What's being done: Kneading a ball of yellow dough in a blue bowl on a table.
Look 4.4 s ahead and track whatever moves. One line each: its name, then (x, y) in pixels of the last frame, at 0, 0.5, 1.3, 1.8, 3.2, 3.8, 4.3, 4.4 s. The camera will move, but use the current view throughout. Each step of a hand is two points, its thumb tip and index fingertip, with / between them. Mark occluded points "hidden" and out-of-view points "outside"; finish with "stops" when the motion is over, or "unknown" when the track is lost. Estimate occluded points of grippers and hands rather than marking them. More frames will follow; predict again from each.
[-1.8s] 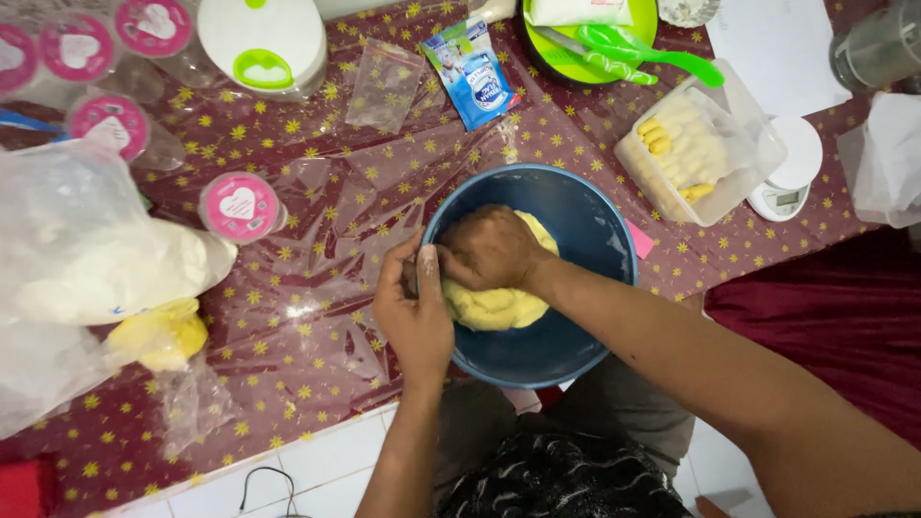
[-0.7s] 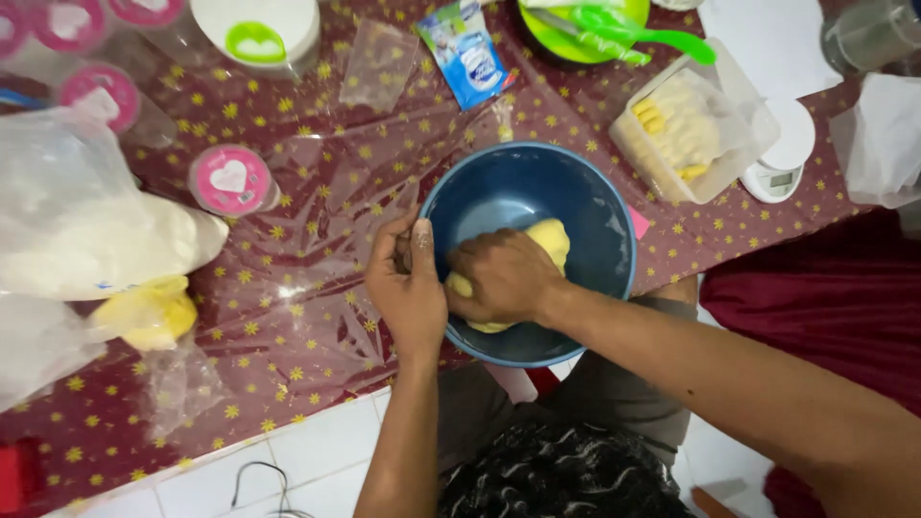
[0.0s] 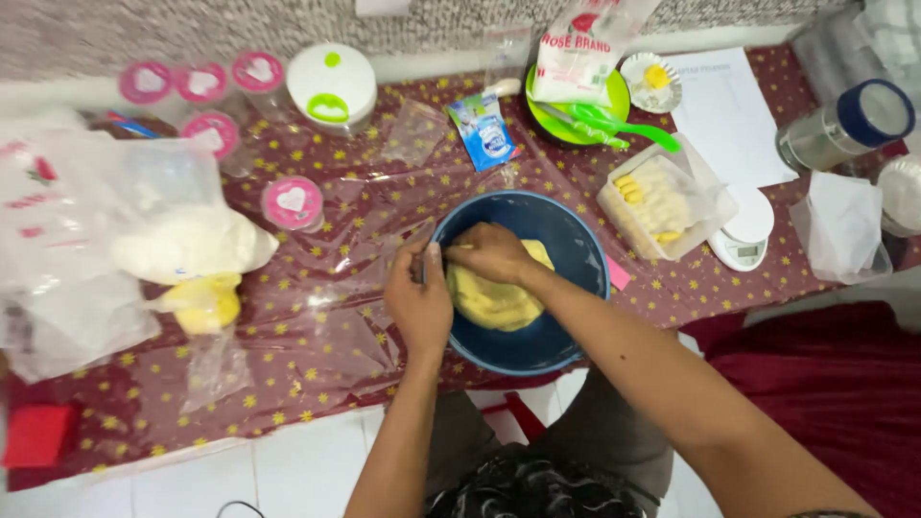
yellow dough ball: (498, 288) (508, 279) (478, 295) (482, 282) (472, 297) (507, 339) (481, 319) (482, 312)
blue mixing bowl: (518, 282) (518, 284) (508, 265) (517, 287) stops
right hand: (440, 250)/(448, 257) (512, 268)/(499, 237) (438, 290)/(455, 264) (440, 250)/(455, 253) (469, 290)/(462, 250) (488, 350)/(513, 324) (475, 333)/(461, 280) (480, 318)/(465, 273)

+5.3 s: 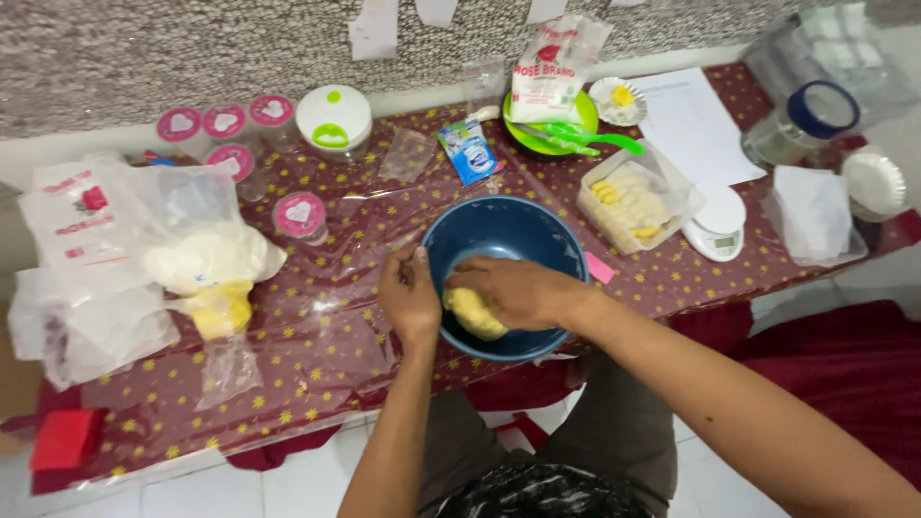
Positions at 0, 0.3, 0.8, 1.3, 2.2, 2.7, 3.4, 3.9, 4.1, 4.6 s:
yellow dough ball: (479, 309) (506, 308) (489, 310) (477, 291) (485, 312) (486, 297) (497, 315) (491, 298) stops
blue mixing bowl: (505, 278) (502, 278) (498, 265) (491, 250) (503, 277) (494, 265) (505, 277) (500, 268) (496, 261) (503, 269)
right hand: (487, 300)/(444, 279) (491, 314)/(506, 271) (469, 320)/(462, 286) (435, 269)/(445, 270) (460, 309)/(467, 283) (433, 279)/(453, 280) (453, 298)/(485, 283) (436, 297)/(460, 290) (434, 283)/(457, 283) (439, 254)/(449, 268)

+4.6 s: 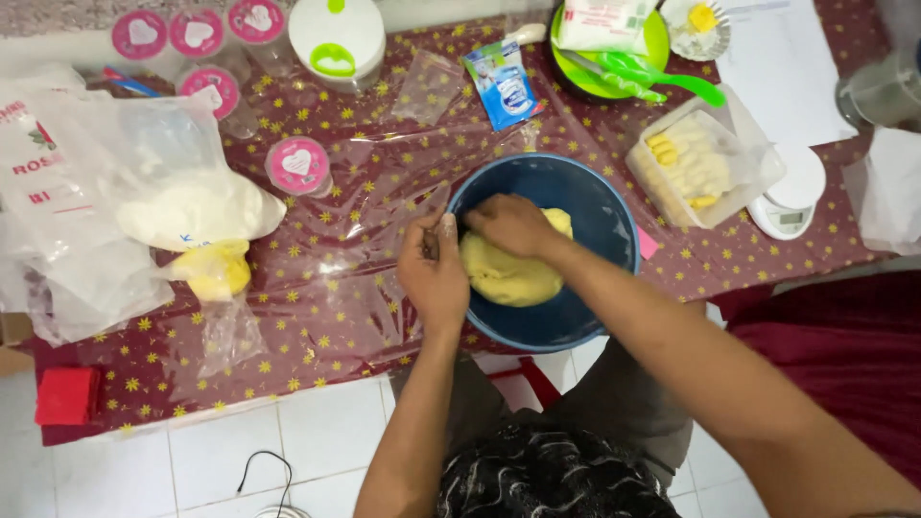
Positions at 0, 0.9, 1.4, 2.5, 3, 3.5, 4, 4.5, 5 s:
yellow dough ball: (514, 262) (494, 256) (507, 260) (520, 272) (515, 251) (515, 271) (530, 251) (520, 242) (533, 263)
blue mixing bowl: (541, 252) (539, 248) (533, 238) (536, 241) (529, 228) (533, 243) (536, 238) (538, 226) (546, 248)
right hand: (463, 216)/(472, 230) (483, 279)/(497, 277) (473, 199)/(484, 208) (470, 278)/(482, 258) (454, 234)/(468, 226) (464, 234)/(480, 248) (464, 285)/(487, 271) (454, 258)/(464, 242) (476, 298)/(485, 259)

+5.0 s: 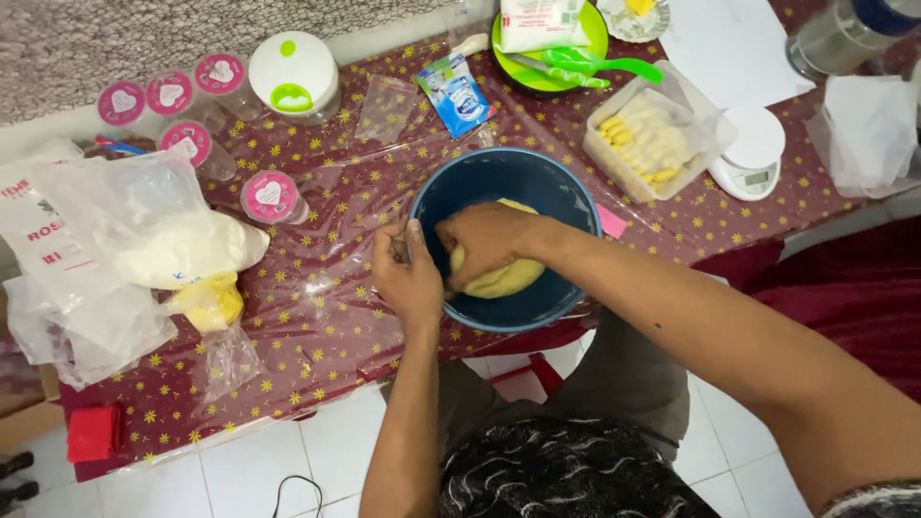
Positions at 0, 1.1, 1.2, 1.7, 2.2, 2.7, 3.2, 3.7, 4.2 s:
yellow dough ball: (498, 255) (490, 230) (489, 229) (489, 264) (495, 246) (485, 237) (489, 255) (479, 272) (488, 252)
blue mixing bowl: (505, 239) (491, 219) (491, 221) (500, 240) (493, 233) (484, 224) (495, 242) (497, 241) (481, 225)
left hand: (413, 228)/(411, 229) (425, 218)/(410, 195) (423, 218)/(408, 196) (407, 225)/(404, 217) (412, 224)/(405, 209) (413, 221)/(401, 197) (412, 227)/(406, 216) (411, 225)/(407, 214) (414, 222)/(414, 205)
right hand: (446, 294)/(455, 257) (433, 248)/(447, 230) (432, 240)/(442, 227) (456, 236)/(471, 221) (442, 274)/(464, 255) (427, 242)/(437, 229) (462, 212)/(473, 204) (444, 256)/(474, 247) (438, 239)/(448, 234)

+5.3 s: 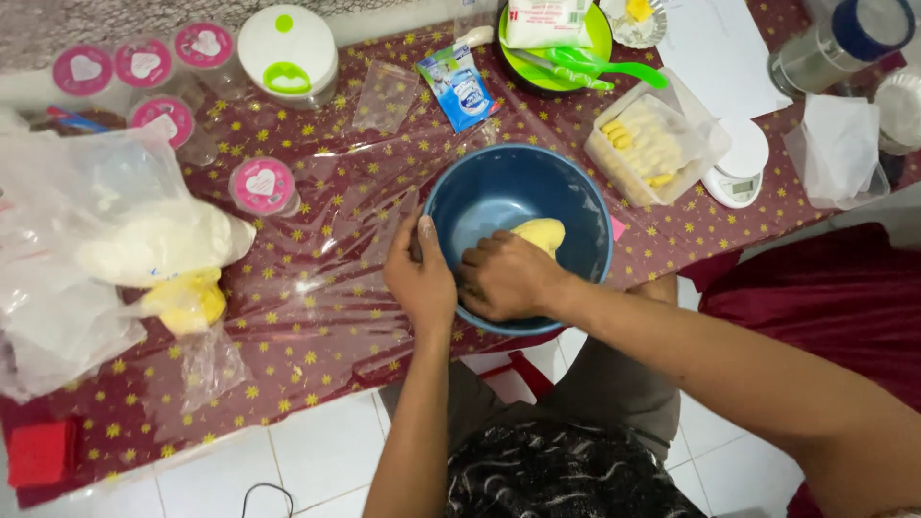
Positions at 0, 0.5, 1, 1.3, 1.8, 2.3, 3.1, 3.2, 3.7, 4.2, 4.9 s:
yellow dough ball: (521, 259) (506, 239) (502, 244) (519, 248) (516, 246) (499, 234) (500, 255) (501, 257) (493, 254) (491, 246) (508, 268)
left hand: (422, 221)/(423, 208) (427, 184)/(439, 176) (435, 195)/(430, 185) (434, 198)/(431, 187) (430, 191)/(433, 177) (429, 194)/(427, 187) (430, 203)/(425, 193) (430, 203)/(425, 193) (429, 196)/(431, 187) (425, 195)/(424, 186) (426, 199)/(429, 193)
right hand: (461, 296)/(475, 281) (440, 265)/(462, 256) (436, 243)/(453, 239) (461, 269)/(483, 259) (457, 285)/(479, 275) (428, 243)/(448, 235) (459, 294)/(477, 270) (458, 290)/(479, 277) (433, 245)/(455, 237) (433, 213)/(454, 218) (453, 282)/(467, 263)

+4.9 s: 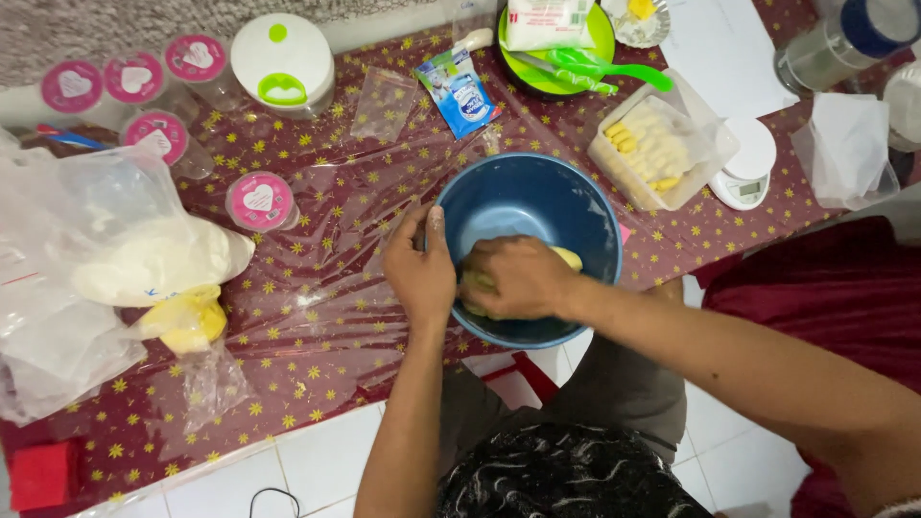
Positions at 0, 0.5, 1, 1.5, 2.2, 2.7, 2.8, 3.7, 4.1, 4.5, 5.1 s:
yellow dough ball: (518, 279) (505, 257) (497, 265) (484, 271) (490, 273) (489, 266) (491, 273) (499, 274) (499, 262) (504, 283) (517, 275)
blue mixing bowl: (525, 250) (510, 231) (525, 253) (525, 257) (518, 247) (517, 249) (523, 253) (521, 249) (518, 244) (529, 261) (525, 254)
right hand: (463, 294)/(476, 274) (444, 252)/(463, 248) (469, 250)/(476, 211) (491, 268)/(493, 260) (446, 229)/(458, 230) (450, 224)/(457, 216) (452, 235)/(459, 226) (447, 268)/(460, 246) (447, 241)/(457, 235) (460, 269)/(476, 267) (455, 293)/(475, 279)

